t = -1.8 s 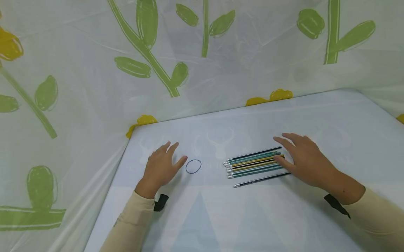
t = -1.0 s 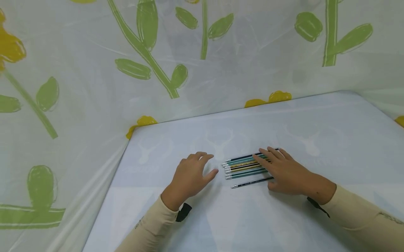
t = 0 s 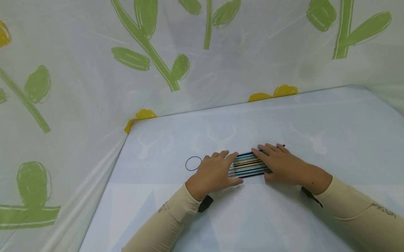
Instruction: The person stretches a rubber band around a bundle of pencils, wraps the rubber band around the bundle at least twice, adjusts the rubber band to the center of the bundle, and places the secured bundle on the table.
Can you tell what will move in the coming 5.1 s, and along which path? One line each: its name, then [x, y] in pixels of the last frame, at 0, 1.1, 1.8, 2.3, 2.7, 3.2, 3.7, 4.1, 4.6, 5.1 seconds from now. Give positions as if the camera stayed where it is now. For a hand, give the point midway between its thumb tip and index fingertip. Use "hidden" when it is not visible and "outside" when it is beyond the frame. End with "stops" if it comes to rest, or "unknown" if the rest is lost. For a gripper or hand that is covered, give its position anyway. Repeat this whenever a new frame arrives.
right hand: [257, 164] [260, 162] [260, 162] [260, 163] [263, 164] [263, 166] [264, 165] [264, 166] [265, 168] [266, 169]

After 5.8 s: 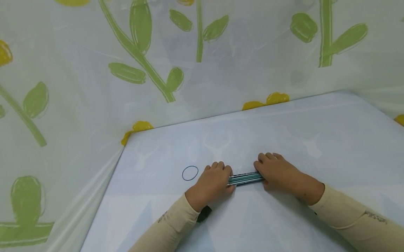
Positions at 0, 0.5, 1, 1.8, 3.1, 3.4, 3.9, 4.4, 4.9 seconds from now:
bundle of pencils: [251, 178] [251, 178] [251, 179] [252, 180] [254, 168] [254, 167] [253, 166] [253, 168] [253, 170]
left hand: [231, 182] [230, 184] [230, 185] [231, 186] [239, 173] [238, 161] [233, 153] stops
right hand: [262, 177] [261, 177] [261, 177] [263, 179] [261, 166] [260, 165] [258, 166] [256, 167] [254, 169]

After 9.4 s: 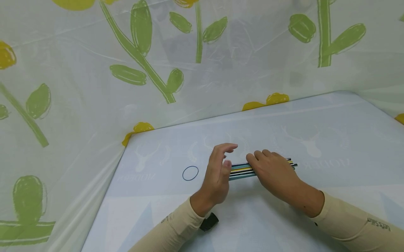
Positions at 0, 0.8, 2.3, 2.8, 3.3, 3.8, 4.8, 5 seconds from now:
bundle of pencils: [254, 169] [258, 161] [252, 158] [251, 159] [251, 158] [251, 158] [257, 153] [256, 153]
blue rubber band: [191, 173] hidden [192, 174] [194, 167] [211, 153] [220, 153] [229, 152] [229, 154]
left hand: [233, 153] [214, 145] [187, 169] [189, 162] [204, 150] [214, 155] [222, 164] [225, 166]
right hand: [254, 169] [260, 162] [253, 159] [252, 159] [252, 159] [252, 159] [256, 154] [256, 154]

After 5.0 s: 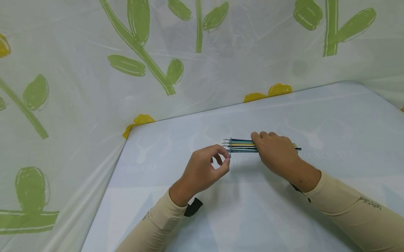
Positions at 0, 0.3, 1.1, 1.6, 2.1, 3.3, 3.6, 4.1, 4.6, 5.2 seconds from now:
bundle of pencils: [258, 146] [259, 146] [260, 141] [261, 141] [263, 139] [261, 138] [259, 140] [255, 146] [253, 154] [254, 158]
blue rubber band: [230, 148] [232, 150] [233, 146] [232, 144] [232, 141] [232, 142] [230, 143] [226, 149] [224, 160] [224, 158]
left hand: [226, 160] [229, 165] [228, 162] [229, 164] [231, 161] [233, 160] [226, 152] [221, 149] [221, 155] [223, 156]
right hand: [257, 147] [258, 146] [261, 141] [262, 141] [263, 139] [261, 139] [259, 140] [252, 146] [250, 155] [255, 160]

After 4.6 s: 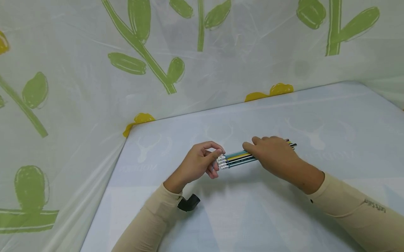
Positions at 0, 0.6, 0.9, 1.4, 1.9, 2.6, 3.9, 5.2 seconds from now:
blue rubber band: [225, 160] [226, 158] [227, 151] [227, 146] [227, 147] [228, 150] [228, 156] [232, 152]
left hand: [223, 155] [225, 156] [225, 150] [224, 148] [224, 147] [228, 150] [236, 158] [232, 153]
right hand: [252, 155] [256, 160] [257, 154] [259, 149] [257, 149] stops

